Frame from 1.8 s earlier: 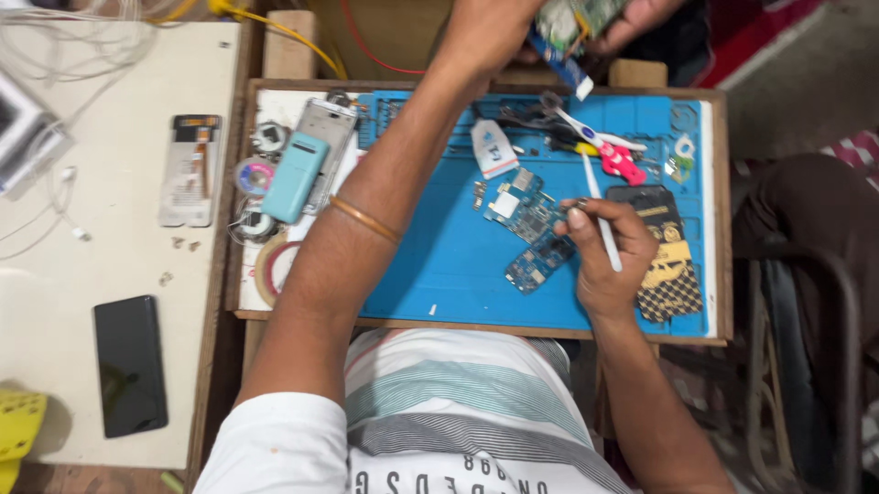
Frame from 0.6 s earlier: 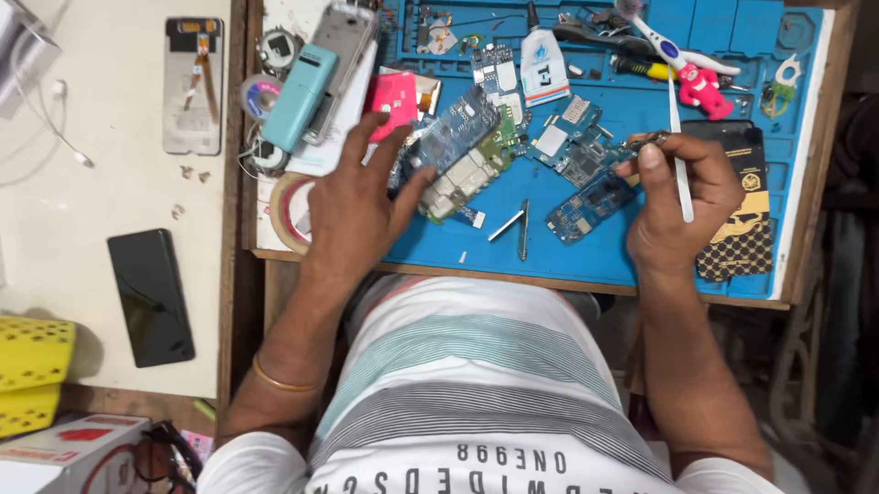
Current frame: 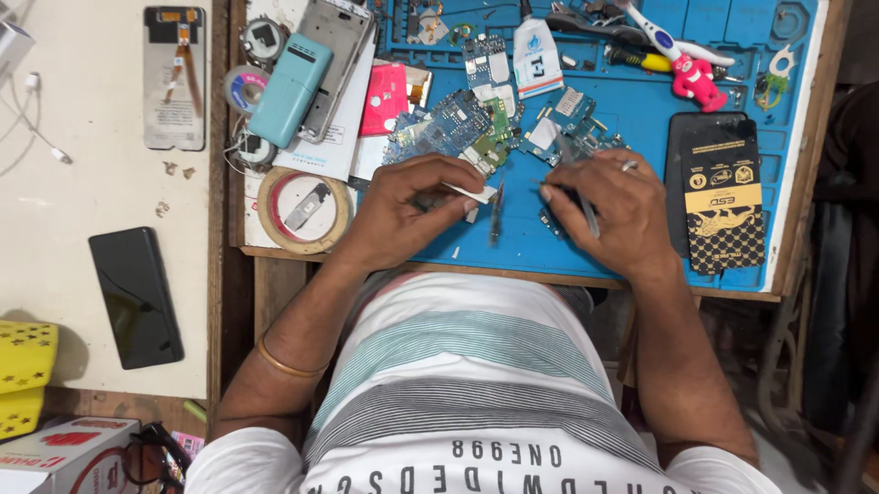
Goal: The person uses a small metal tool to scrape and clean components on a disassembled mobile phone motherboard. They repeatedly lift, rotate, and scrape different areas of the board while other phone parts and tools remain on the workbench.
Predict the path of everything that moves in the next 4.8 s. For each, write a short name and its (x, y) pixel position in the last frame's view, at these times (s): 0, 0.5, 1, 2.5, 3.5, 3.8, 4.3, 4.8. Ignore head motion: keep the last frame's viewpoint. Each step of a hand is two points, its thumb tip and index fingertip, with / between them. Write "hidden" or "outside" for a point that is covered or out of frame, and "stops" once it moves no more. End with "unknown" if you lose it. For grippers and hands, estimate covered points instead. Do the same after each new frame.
metal tweezers: (577, 185) (558, 188) (550, 167) (643, 174) (674, 123) (678, 117) (674, 111) (577, 158)
large blue motherboard with black chip: (437, 133) (437, 133) (437, 133) (437, 133) (437, 133) (437, 133) (437, 133) (368, 173)
small green board with white display: (488, 209) (437, 137) (503, 186) (591, 148) (636, 112) (637, 106) (626, 109) (643, 124)
long green board with white label: (496, 128) (496, 128) (496, 128) (489, 136) (439, 158) (419, 167) stops
blue board with square silver shield: (490, 71) (490, 71) (490, 71) (490, 71) (490, 84) (480, 78) (473, 58) (473, 58)
tiny metal flex component: (565, 174) (517, 207) hidden (516, 200) stops
left hand: (465, 203)/(472, 188) (410, 140)/(427, 121) (484, 197)/(488, 180) (494, 162)/(494, 98) (492, 132)/(477, 40) (474, 120)/(471, 28) (436, 109)/(418, 43) (422, 192)/(399, 96)
right hand: (546, 189)/(554, 182) (524, 206)/(534, 190) (525, 207)/(526, 169) (605, 144)/(602, 140) (640, 124)/(656, 115) (640, 122)/(660, 106) (636, 128)/(654, 107) (545, 172)/(554, 145)

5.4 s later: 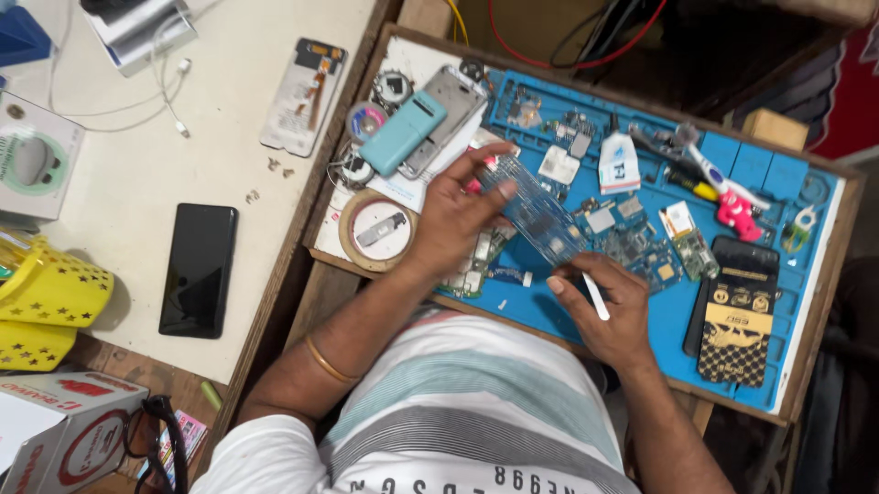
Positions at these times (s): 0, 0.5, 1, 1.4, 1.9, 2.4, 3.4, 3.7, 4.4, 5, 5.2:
metal tweezers: (591, 291) (644, 266) (616, 280) (647, 281) (648, 283) (652, 283) (643, 279) (653, 283) (656, 287) (647, 282) (646, 282)
large blue motherboard with black chip: (533, 210) (587, 234) (589, 234) (623, 229) (620, 228) (620, 225) (614, 227) (622, 227) (631, 229) (624, 232) (622, 231)
wide green board with several silver shields: (474, 263) (474, 263) (474, 263) (462, 234) (447, 237) (432, 241) (432, 241) (432, 241) (458, 246) (456, 181) (470, 164)
left hand: (511, 187)/(507, 144) (559, 280)/(561, 217) (548, 275)/(556, 208) (494, 252)/(488, 184) (480, 275)/(527, 222) (232, 249)/(178, 167) (324, 226)/(289, 168) (536, 263)/(550, 210) (470, 279)/(472, 207) (463, 225)/(435, 158) (487, 224)/(457, 156)
right hand: (552, 282)/(561, 264) (622, 237)/(613, 236) (590, 255)/(584, 261) (623, 249)/(617, 257) (624, 248)/(619, 256) (623, 246)/(619, 265) (620, 243)/(612, 255) (630, 245)/(620, 258) (634, 249)/(627, 256) (625, 250)/(619, 255) (625, 250)/(618, 257)

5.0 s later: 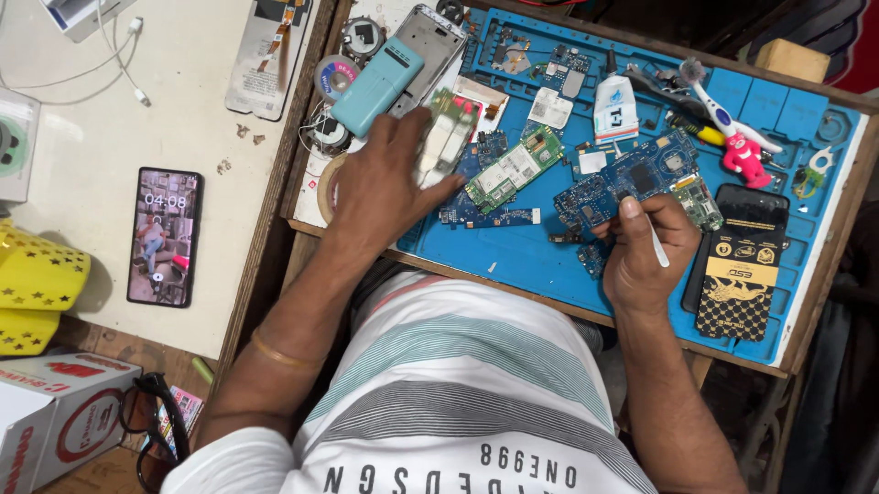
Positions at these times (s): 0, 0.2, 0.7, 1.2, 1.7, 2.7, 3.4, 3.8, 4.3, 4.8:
metal tweezers: (654, 236) (653, 236) (650, 237) (651, 240) (650, 239) (642, 236) (652, 239) (651, 239) (650, 239) (629, 236)
large blue motherboard with black chip: (628, 182) (625, 182) (624, 182) (624, 182) (621, 182) (615, 182) (625, 181) (624, 181) (622, 182) (592, 187)
long green board with white label: (514, 170) (519, 168) (538, 183) (547, 213) stops
wide green board with several silver shields: (445, 137) (459, 117) (455, 126) (455, 126) (455, 126) (466, 134) (456, 102) (454, 98) (444, 127) (444, 127)
dark blue board with narrow arm: (483, 215) (483, 215) (489, 215) (495, 216) (500, 216) (471, 188) (482, 198) (464, 191) (441, 181) (418, 171)
small blue circuit board: (486, 151) (486, 151) (508, 159) (511, 160) (531, 159) (531, 159) (531, 159) (531, 159) (504, 184) (508, 168)
left hand: (457, 185)/(422, 114) (481, 182)/(446, 110) (514, 247)/(492, 198) (488, 232)/(502, 198) (481, 239)/(511, 192) (432, 206)/(481, 135) (491, 223)/(499, 156) (509, 210)/(501, 158) (491, 185)/(509, 152) (550, 165)/(567, 136)
right hand: (630, 202)/(624, 208) (630, 203)/(622, 211) (626, 204)/(620, 214) (626, 206)/(618, 215) (624, 206)/(616, 215) (618, 204)/(611, 214) (627, 207)/(619, 213) (626, 206)/(619, 215) (623, 206)/(615, 215) (599, 205)/(596, 213)

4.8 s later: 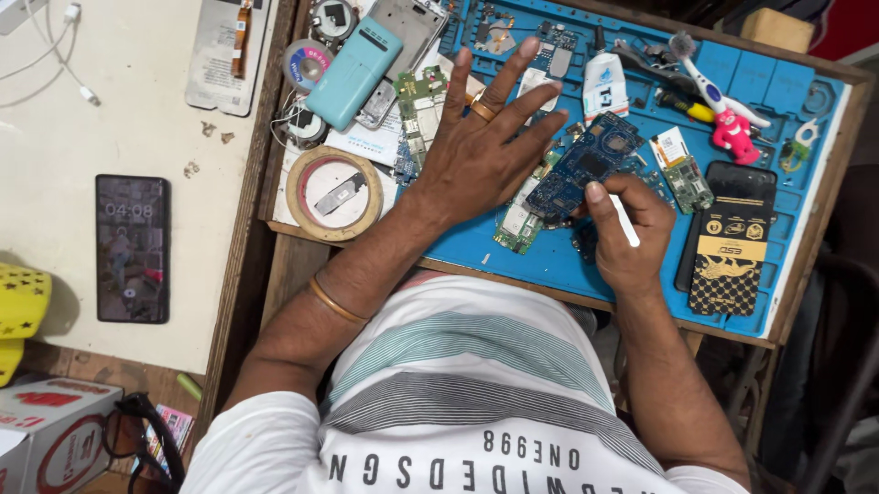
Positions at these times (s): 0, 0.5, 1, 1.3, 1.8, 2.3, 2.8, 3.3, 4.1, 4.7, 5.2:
metal tweezers: (622, 217) (620, 209) (614, 202) (608, 192) (586, 204) (583, 213) (586, 215) (592, 215) (590, 223) (606, 231) (604, 219)
large blue motherboard with black chip: (584, 169) (577, 170) (543, 129) (515, 91) (532, 102) (529, 104) (539, 115) (544, 126) (532, 137) (532, 139) (499, 119)
small blue circuit board: (498, 153) (501, 135) hidden hidden hidden hidden hidden hidden hidden hidden hidden
left hand: (541, 148)/(558, 118) (553, 194)/(564, 124) (532, 156)/(527, 107) (513, 128)/(492, 64) (516, 151)/(493, 73) (513, 154)/(491, 80) (519, 165)/(503, 87) (520, 173)/(509, 94) (520, 165)/(518, 131) (518, 164)/(519, 131) (503, 133)/(510, 103)
right hand: (592, 187)/(588, 195) (591, 184)/(580, 191) (596, 179)/(582, 159) (602, 189)/(607, 153) (574, 198)/(578, 181) (570, 202)/(572, 190) (570, 204)/(577, 190) (575, 202)/(580, 190) (573, 207)/(575, 195) (580, 201)/(578, 191) (578, 194)/(584, 175)

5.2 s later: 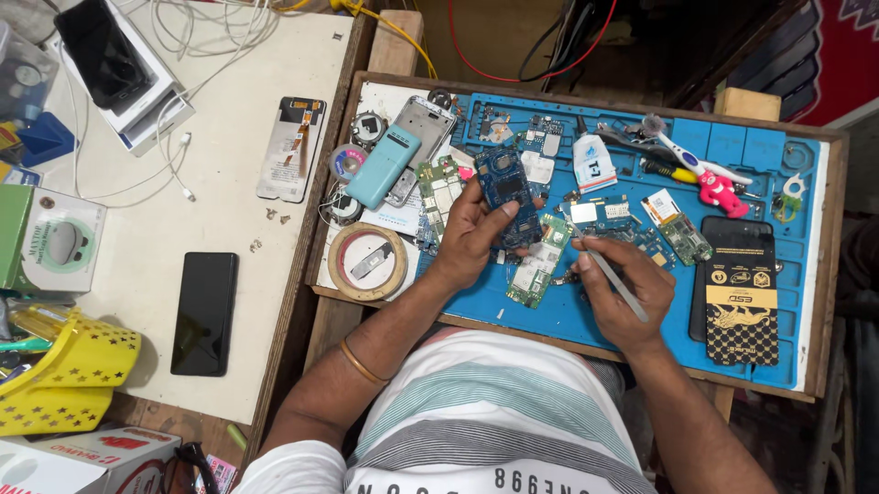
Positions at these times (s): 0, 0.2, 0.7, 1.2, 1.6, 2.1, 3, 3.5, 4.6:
metal tweezers: (611, 279) (616, 284) (599, 276) (593, 282) (598, 280) (613, 276) (588, 285) (571, 302) (603, 304)
large blue motherboard with black chip: (507, 196) (512, 208) (530, 244) (528, 239) (527, 238) (527, 242) (534, 253) (520, 224) (515, 213)
left hand: (511, 207)/(516, 183) (519, 217)/(527, 195) (519, 221)/(541, 214) (518, 223)/(540, 208) (512, 217)/(538, 206) (508, 216)/(538, 209) (518, 231)/(547, 228) (496, 202)/(532, 193) (490, 201)/(522, 190)
right hand: (584, 257)/(587, 240) (583, 260)/(585, 245) (582, 270)/(581, 247) (573, 273)/(573, 257) (579, 269)/(578, 251) (590, 266)/(588, 247) (566, 278)/(567, 262) (548, 296)/(545, 282) (563, 281)/(562, 273)

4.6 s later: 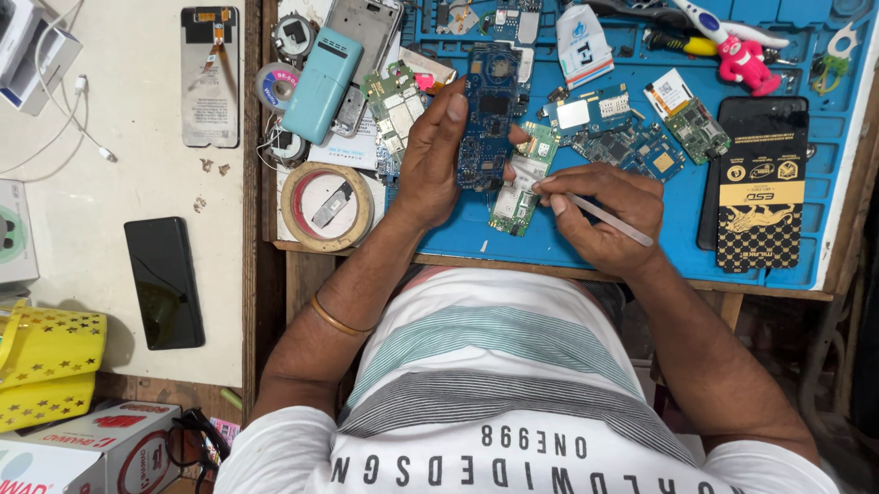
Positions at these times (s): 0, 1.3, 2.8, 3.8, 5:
metal tweezers: (597, 213) (617, 174) (610, 185) (609, 186) (605, 189)
large blue motherboard with black chip: (489, 117) (551, 97) (548, 109) (541, 112) (548, 114)
left hand: (455, 106)/(495, 85) (518, 167)/(526, 115) (528, 180)/(523, 166) stops
right hand: (551, 192)/(549, 183) (569, 159)/(565, 154) (565, 168)/(561, 164) stops

